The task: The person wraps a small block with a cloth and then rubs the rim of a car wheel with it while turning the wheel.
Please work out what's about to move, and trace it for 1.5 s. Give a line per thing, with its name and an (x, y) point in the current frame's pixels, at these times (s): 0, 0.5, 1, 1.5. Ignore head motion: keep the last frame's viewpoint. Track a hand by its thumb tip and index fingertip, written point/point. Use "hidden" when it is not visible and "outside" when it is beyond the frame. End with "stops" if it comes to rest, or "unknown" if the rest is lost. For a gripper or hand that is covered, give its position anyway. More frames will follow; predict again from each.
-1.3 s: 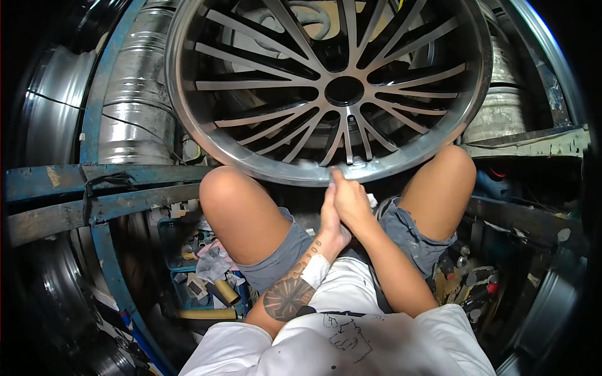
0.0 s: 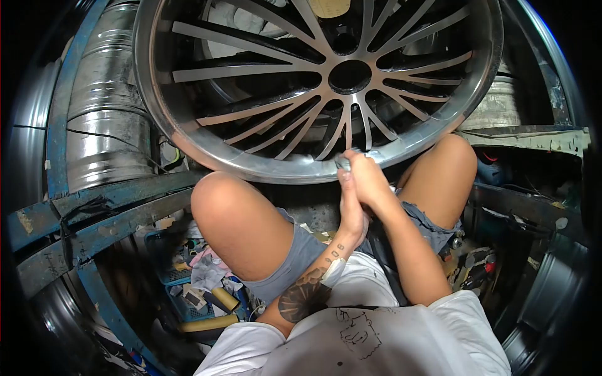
left hand: (338, 174)/(357, 165) (334, 183)/(342, 169) (343, 179)/(335, 168) (340, 182)/(341, 168)
right hand: (341, 171)/(343, 160) (337, 173)/(338, 159) (336, 175)/(342, 159) (348, 185)/(349, 158)

